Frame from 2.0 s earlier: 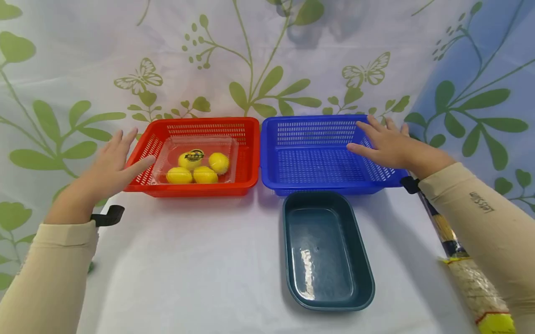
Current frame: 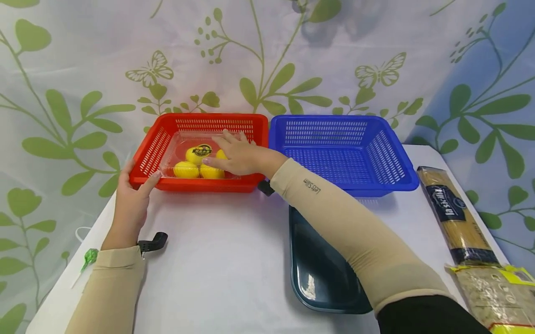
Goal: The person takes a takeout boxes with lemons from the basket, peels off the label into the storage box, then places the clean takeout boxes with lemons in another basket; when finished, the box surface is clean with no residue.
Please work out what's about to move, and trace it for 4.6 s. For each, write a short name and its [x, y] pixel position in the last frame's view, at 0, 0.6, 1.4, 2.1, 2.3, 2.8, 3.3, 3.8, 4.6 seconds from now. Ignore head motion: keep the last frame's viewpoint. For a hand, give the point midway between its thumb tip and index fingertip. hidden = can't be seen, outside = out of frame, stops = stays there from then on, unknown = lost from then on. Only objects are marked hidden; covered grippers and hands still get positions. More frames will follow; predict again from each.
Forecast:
clear plastic takeout box with lemons: [203, 156] [203, 156] [201, 157] [200, 155] [200, 154] [198, 153] [200, 148] [197, 144] [195, 161]
black and gold sticker label: [202, 150] [202, 150] [200, 151] [199, 148] [198, 148] [196, 146] [199, 139] [197, 134] [196, 151]
right hand: [211, 149] [224, 145] [227, 147] [227, 144] [227, 143] [227, 143] [231, 136] [234, 130] [240, 145]

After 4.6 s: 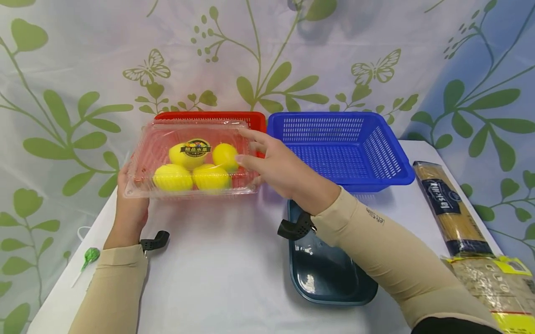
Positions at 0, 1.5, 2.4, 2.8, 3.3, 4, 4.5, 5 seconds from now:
clear plastic takeout box with lemons: [195, 159] [221, 230] [228, 223] stops
black and gold sticker label: [196, 148] [221, 218] [226, 215] stops
left hand: [148, 161] [145, 165] [145, 164] [145, 165] [110, 167] [182, 199] [198, 211] [200, 214]
right hand: [239, 142] [264, 209] [265, 211] [264, 215] stops

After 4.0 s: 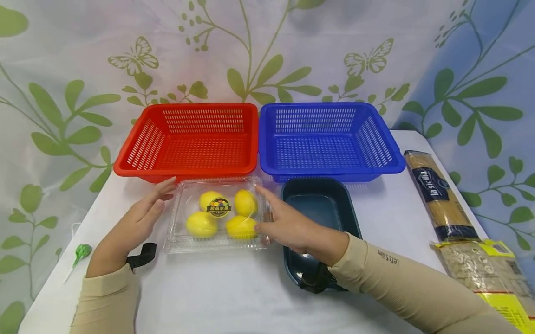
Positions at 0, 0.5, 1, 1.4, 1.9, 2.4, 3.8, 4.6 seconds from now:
black and gold sticker label: [218, 207] [218, 207] [218, 207] [218, 207] [218, 207] [218, 207] [219, 211] [263, 199]
left hand: [173, 192] [190, 203] stops
right hand: [257, 207] [258, 207] [257, 207] [255, 211] [244, 202] [221, 200] [222, 203] [274, 191]

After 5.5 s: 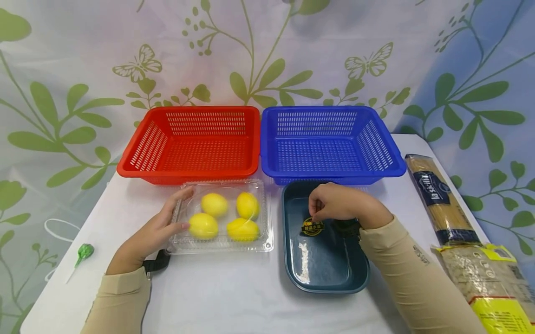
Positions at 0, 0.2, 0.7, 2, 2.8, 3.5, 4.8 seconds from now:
left hand: [193, 208] [194, 207] [194, 208] [194, 208] [194, 208] [194, 210] [174, 208]
right hand: [318, 219] [318, 217] [316, 207] [403, 138] [397, 153] stops

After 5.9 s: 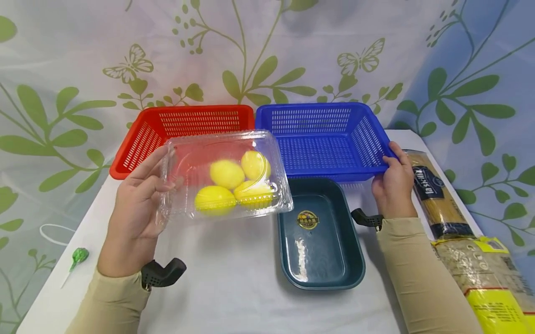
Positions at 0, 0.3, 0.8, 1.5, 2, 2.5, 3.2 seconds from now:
clear plastic takeout box with lemons: [224, 176] [235, 150] [268, 134] [312, 131] [315, 134] [316, 141] [317, 147]
left hand: [171, 158] [183, 134] [226, 114] [280, 109] [284, 113] [289, 119] [290, 124]

